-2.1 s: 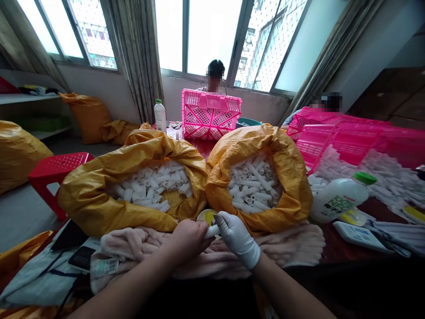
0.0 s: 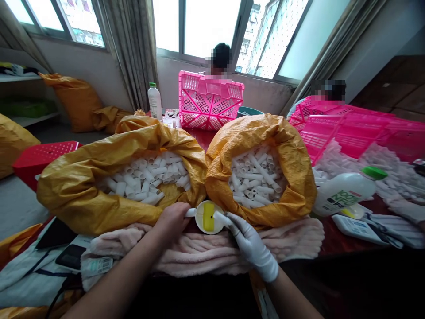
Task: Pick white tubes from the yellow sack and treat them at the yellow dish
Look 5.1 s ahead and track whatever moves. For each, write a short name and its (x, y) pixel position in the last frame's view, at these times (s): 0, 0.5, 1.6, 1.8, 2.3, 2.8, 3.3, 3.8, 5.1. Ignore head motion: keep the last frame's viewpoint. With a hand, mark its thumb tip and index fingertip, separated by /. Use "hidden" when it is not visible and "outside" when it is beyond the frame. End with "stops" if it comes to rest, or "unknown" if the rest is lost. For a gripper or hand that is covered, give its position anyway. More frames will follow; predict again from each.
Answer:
yellow sponge: (209, 217) (209, 217) (209, 204) (210, 207) (210, 216) stops
short white tube: (191, 213) (191, 214) (185, 208) (187, 210) (190, 216) (190, 216) (190, 214) (189, 214) (205, 227)
long white tube: (222, 219) (226, 213) (217, 217) (222, 213) (222, 207) (213, 201) (212, 201) (211, 203) (218, 226)
left hand: (190, 215)/(187, 217) (191, 215)/(186, 219) (187, 210)/(187, 211) (187, 212)/(187, 215) (187, 218)/(187, 221) (188, 217)/(187, 220) (188, 216)/(186, 220) (188, 217)/(187, 219) (206, 229)/(202, 229)
right hand: (230, 223)/(224, 212) (231, 216)/(227, 210) (225, 221)/(220, 211) (227, 215)/(223, 206) (230, 208)/(226, 201) (218, 202)/(212, 198) (217, 204)/(212, 202) (216, 205)/(213, 200) (223, 219)/(217, 218)

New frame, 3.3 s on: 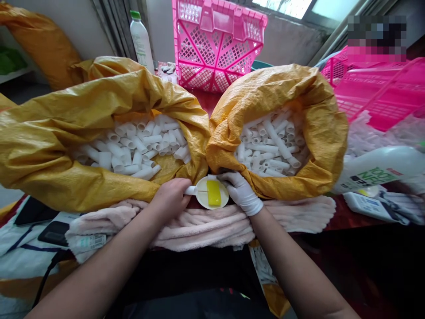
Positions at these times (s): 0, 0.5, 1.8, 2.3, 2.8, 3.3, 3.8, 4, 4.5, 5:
short white tube: (191, 191) (189, 191) (208, 207) (223, 250) hidden hidden hidden hidden hidden hidden
long white tube: (216, 177) (215, 179) (225, 208) (240, 249) hidden hidden hidden hidden hidden hidden
short white tube: hidden hidden hidden hidden (152, 168) (184, 186) (185, 191) stops
left hand: (188, 193)/(186, 196) (187, 193)/(187, 196) (209, 208)/(204, 208) (232, 272)/(231, 248) (150, 172)/(146, 171) (180, 190)/(184, 189) (184, 192)/(184, 194) stops
right hand: (221, 180)/(216, 178) (221, 181)/(217, 175) (232, 200)/(224, 199) (256, 243)/(248, 240) (308, 242)/(305, 232) (254, 160)/(255, 161) (222, 176)/(215, 171) (223, 181)/(214, 173) (223, 179)/(217, 174) (222, 182)/(217, 176)

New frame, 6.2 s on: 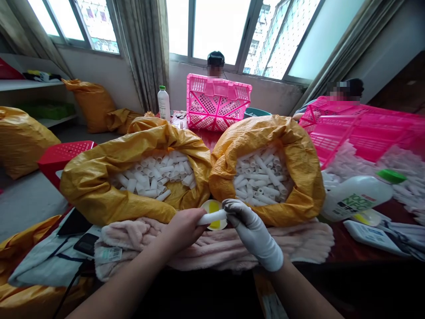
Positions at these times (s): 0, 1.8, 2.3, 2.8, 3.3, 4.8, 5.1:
left hand: (207, 223)/(205, 224) (191, 205)/(193, 204) (190, 209)/(193, 206) (189, 209)/(193, 206) (195, 211)/(195, 211) stops

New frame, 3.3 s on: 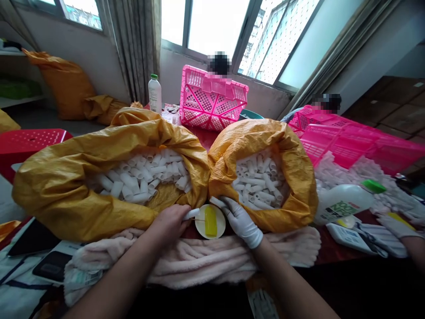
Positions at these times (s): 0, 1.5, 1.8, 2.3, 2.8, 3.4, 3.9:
short white tube: (192, 214) (191, 214) (190, 213) (195, 212) (198, 217) (163, 204) hidden
long white tube: (218, 203) (215, 208) (214, 208) (219, 208) (240, 218) (239, 228) (248, 232)
left hand: (191, 219)/(190, 218) (189, 219)/(189, 219) (188, 219)/(190, 218) (194, 218)/(197, 210) (198, 223)/(198, 213) (160, 192)/(162, 192) (180, 204)/(181, 195)
right hand: (220, 208)/(216, 200) (220, 209)/(216, 203) (220, 211)/(217, 205) (229, 211)/(226, 204) (254, 221)/(251, 211) (251, 229)/(246, 220) (261, 237)/(261, 228)

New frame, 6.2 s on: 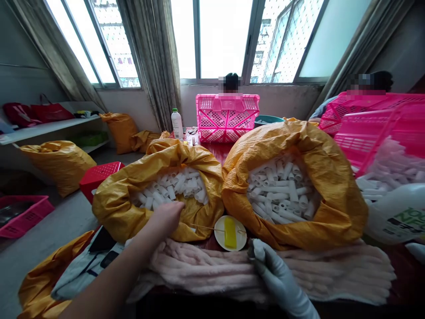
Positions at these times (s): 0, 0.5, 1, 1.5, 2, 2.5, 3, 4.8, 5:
long white tube: (259, 251) (289, 243) (256, 227) (232, 216) (230, 219) (230, 219) (232, 220) hidden hidden
short white tube: hidden (191, 230) (198, 231) (206, 222) (206, 222) (207, 221) (206, 222) hidden hidden
left hand: (183, 213)/(188, 212) (185, 233)/(185, 232) (203, 233)/(208, 222) (209, 226)/(210, 212) (209, 226)/(207, 213) (208, 226)/(207, 214) (209, 226)/(208, 217) (156, 201)/(163, 198) (159, 197)/(163, 195)
right hand: (254, 263)/(251, 245) (284, 246)/(278, 236) unknown

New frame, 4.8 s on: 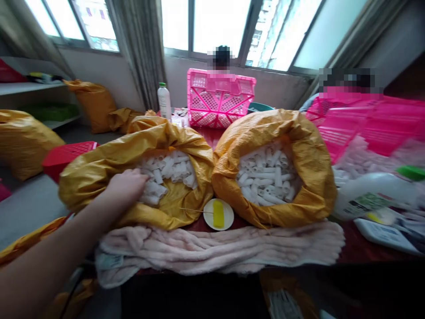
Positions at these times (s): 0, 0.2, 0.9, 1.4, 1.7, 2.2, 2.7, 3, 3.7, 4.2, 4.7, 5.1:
short white tube: hidden hidden (196, 209) (197, 208) (197, 208) (197, 207) (197, 209) (197, 209) (215, 223) (239, 261) hidden hidden
long white tube: hidden hidden (256, 181) (218, 201) (218, 201) (219, 202) (220, 204) (220, 203) (225, 222) (256, 260) hidden hidden
left hand: (139, 185)/(147, 181) (143, 181)/(147, 179) (196, 212)/(194, 213) (197, 211)/(194, 213) (199, 211)/(195, 213) (198, 211)/(196, 212) (199, 211)/(196, 213) (199, 213)/(197, 214) (219, 227)/(212, 226) (206, 242)/(212, 237) unknown

